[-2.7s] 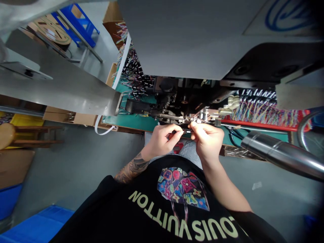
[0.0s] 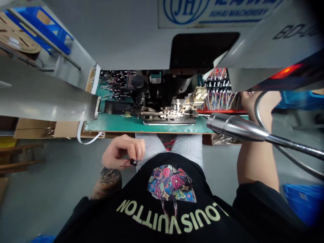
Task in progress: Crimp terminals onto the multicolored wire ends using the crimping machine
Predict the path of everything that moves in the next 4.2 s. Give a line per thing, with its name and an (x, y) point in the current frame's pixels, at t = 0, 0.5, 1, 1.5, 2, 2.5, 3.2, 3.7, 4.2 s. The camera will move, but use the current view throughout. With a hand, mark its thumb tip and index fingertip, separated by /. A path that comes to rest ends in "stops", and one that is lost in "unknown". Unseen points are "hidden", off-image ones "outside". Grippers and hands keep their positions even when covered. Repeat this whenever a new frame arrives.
multicolored wire harness with black sleeve: (133, 162) (170, 134) (171, 128) (168, 127) (169, 127) stops
left hand: (136, 165)/(131, 164) (167, 138)/(163, 140) (168, 129)/(167, 132) (166, 128)/(164, 132) (166, 128)/(166, 130) (165, 126)/(166, 128) stops

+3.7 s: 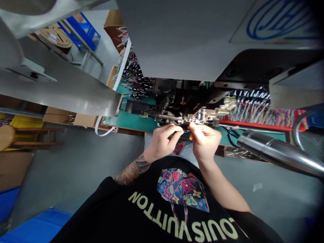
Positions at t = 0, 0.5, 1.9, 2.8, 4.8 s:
left hand: (182, 131)/(183, 133) (181, 131)/(182, 132) (184, 134)/(180, 140) (182, 130)/(181, 135) (153, 169)/(151, 168)

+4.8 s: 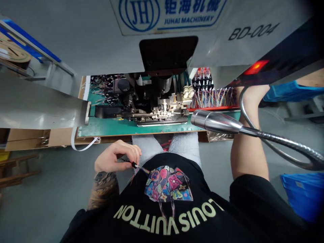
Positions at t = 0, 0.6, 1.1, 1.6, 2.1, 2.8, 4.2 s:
multicolored wire harness with black sleeve: (135, 166) (156, 134) (163, 132) (162, 126) stops
left hand: (134, 167)/(133, 167) (155, 137)/(151, 138) (161, 134)/(159, 141) (160, 127)/(162, 131) (158, 127)/(160, 133) (158, 126)/(159, 133) (159, 126)/(156, 134)

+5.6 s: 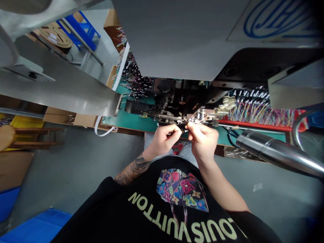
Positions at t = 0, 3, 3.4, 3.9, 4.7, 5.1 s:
multicolored wire harness with black sleeve: hidden (134, 120) (145, 134) (178, 143) (189, 134) (188, 131)
left hand: (183, 131)/(177, 139) (132, 122)/(135, 120) (143, 135)/(142, 135) (164, 128)/(169, 137) (185, 136)/(188, 136) (184, 134)/(187, 134)
right hand: (188, 121)/(188, 135) (210, 135)/(209, 134) (187, 142)/(185, 141) (184, 137)/(181, 143) (192, 122)/(191, 138) (191, 121)/(191, 139)

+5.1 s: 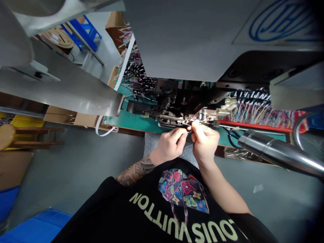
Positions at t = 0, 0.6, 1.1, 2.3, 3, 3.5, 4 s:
left hand: (186, 134)/(188, 135) (182, 133)/(185, 133) (181, 132)/(183, 134) (182, 132)/(184, 134) (184, 134)/(184, 139) (183, 132)/(184, 135) (182, 133)/(181, 138)
right hand: (192, 122)/(192, 139) (193, 124)/(189, 137) (189, 123)/(186, 134) (191, 122)/(188, 135) (189, 126)/(187, 133) (191, 121)/(189, 136) (188, 125)/(186, 133)

